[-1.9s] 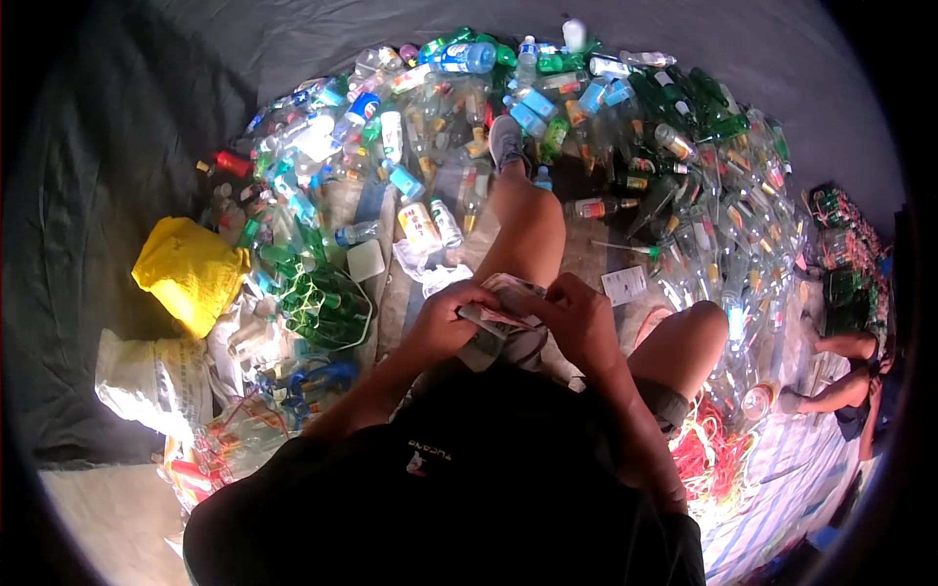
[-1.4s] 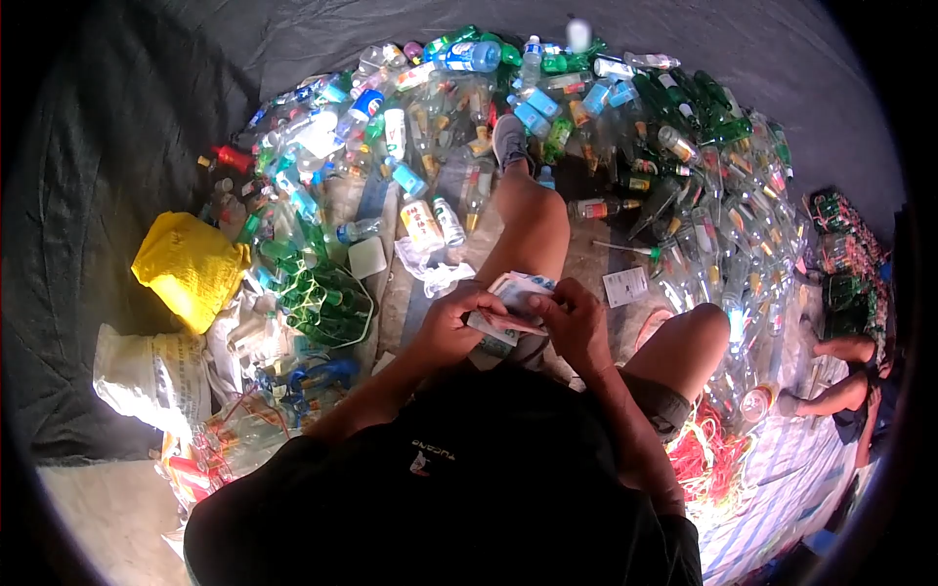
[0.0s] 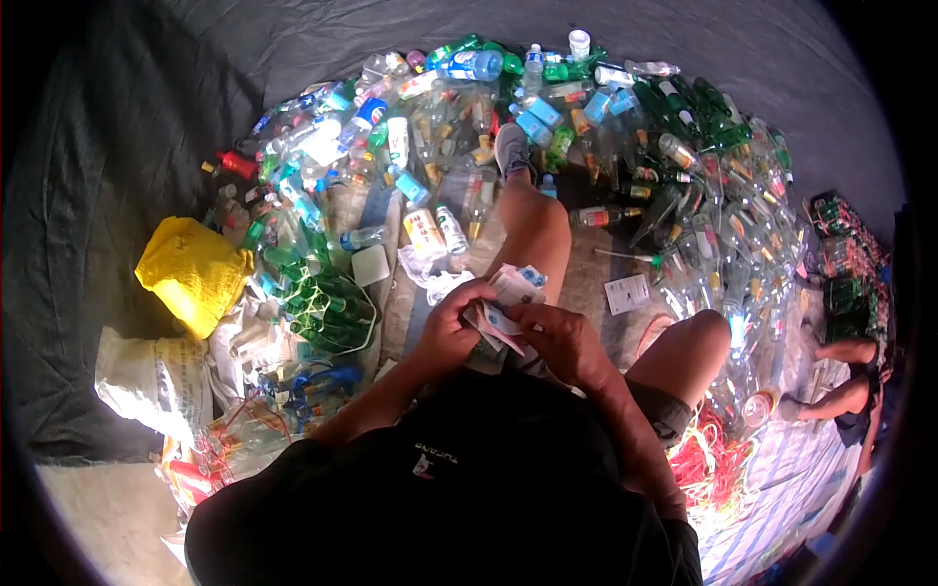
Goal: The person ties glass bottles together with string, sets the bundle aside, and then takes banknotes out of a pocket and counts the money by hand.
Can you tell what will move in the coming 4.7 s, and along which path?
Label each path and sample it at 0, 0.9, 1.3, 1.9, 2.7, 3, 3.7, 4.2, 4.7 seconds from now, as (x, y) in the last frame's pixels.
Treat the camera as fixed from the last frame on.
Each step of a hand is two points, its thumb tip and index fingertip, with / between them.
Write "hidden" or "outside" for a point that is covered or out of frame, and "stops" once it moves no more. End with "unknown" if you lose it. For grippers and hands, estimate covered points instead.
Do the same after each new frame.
wad of banknotes: (501, 311) (511, 314) (502, 310) (494, 300) (561, 321) (593, 321) (608, 316) (631, 288) (646, 280)
purple banknote: (522, 281) (531, 290) (536, 289) (584, 275) (600, 279) (619, 287) (636, 290) (637, 265) (636, 237)
left hand: (491, 322)/(493, 296) (497, 333)/(505, 313) (492, 317)/(498, 305) (487, 302)/(494, 279) (558, 302)/(578, 279) (588, 313)/(611, 301) (611, 312)/(623, 296) (625, 281)/(631, 270) (635, 283)/(639, 265)
right hand: (528, 334)/(526, 326) (544, 305)/(549, 308) (559, 305)/(560, 306) (601, 283)/(598, 282) (623, 272)/(628, 276) (656, 276)/(654, 258) (647, 288)/(639, 275) (634, 328)/(635, 303) (626, 318)/(624, 311)

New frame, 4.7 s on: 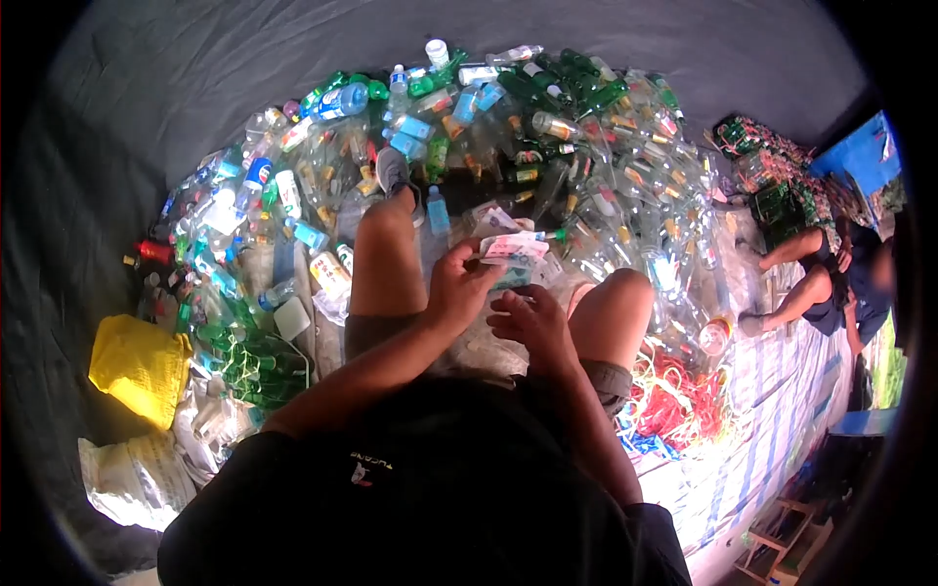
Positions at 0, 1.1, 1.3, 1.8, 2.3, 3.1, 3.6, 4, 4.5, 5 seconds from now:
wad of banknotes: (513, 256) (529, 331) (546, 366) (653, 456) (581, 488) hidden hidden hidden hidden hidden
purple banknote: (491, 220) (539, 277) (565, 328) (579, 378) (589, 436) (588, 439) (579, 432) (587, 418) (596, 411) (592, 402)
left hand: (503, 262)/(503, 245) (526, 304)/(524, 299) (549, 350)/(548, 341) (577, 380)/(593, 361) (588, 442)/(597, 435) (576, 441)/(585, 453) (569, 435)/(578, 445) (575, 422)/(586, 432) (586, 419)/(597, 428) (581, 409)/(596, 418)
right hand: (507, 298)/(510, 292) (532, 332)/(534, 310) (550, 370)/(553, 356) (654, 463)/(657, 452) (573, 493)/(582, 480) (587, 482)/(601, 461) (586, 475)/(602, 460) (587, 463)/(585, 450) (582, 454)/(592, 428) (589, 443)/(588, 439)

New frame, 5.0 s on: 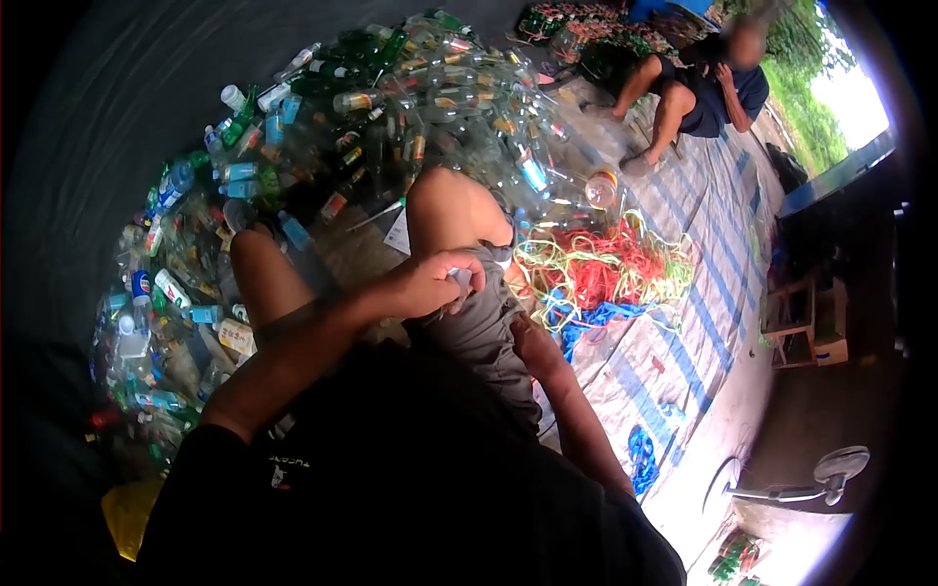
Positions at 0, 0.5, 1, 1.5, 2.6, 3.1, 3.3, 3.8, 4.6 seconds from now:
purple banknote: (460, 280) (436, 266) (416, 257) (405, 253) (369, 215) (360, 205) (369, 198) (392, 174) (441, 242)
brown banknote: hidden hidden hidden hidden (371, 245) (364, 242) (383, 236) (414, 226) (457, 218)
left hand: (455, 292)/(475, 291) (434, 281)/(453, 279) (417, 274)/(435, 268) (407, 268)/(424, 261) (368, 220)/(376, 198) (358, 209)/(368, 198) (368, 201)/(376, 193) (388, 172)/(400, 180) (439, 238)/(436, 235)
right hand: (517, 331)/(513, 329) (522, 336)/(514, 326) (530, 344)/(538, 336) (509, 327)/(524, 295) (533, 331)/(530, 305) (589, 274)/(584, 261) (534, 233)/(533, 220) (423, 213)/(419, 216) (458, 209)/(453, 210)

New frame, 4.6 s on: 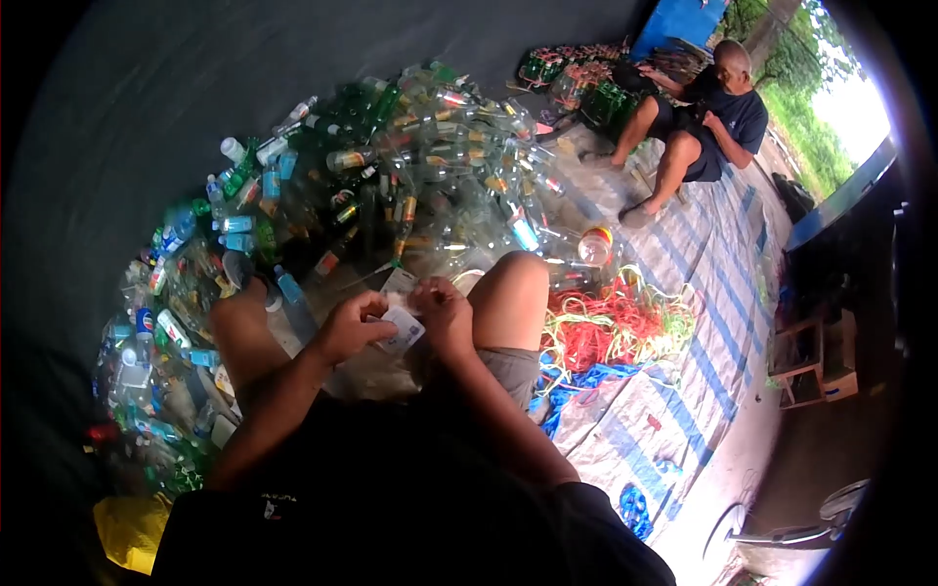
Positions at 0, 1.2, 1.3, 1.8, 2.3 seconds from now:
purple banknote: (399, 328) (396, 296) (393, 295) (395, 294) (400, 298)
brown banknote: (421, 300) (384, 313) (384, 313) (379, 317) (387, 325)
left hand: (397, 325)/(396, 321) (388, 286)/(394, 291) (387, 284)/(394, 288) (386, 290)/(387, 301) (389, 322)/(393, 309)
right hand: (421, 292)/(417, 292) (410, 302)/(401, 297) (406, 303)/(397, 301) (389, 307)/(385, 307) (411, 294)/(409, 298)

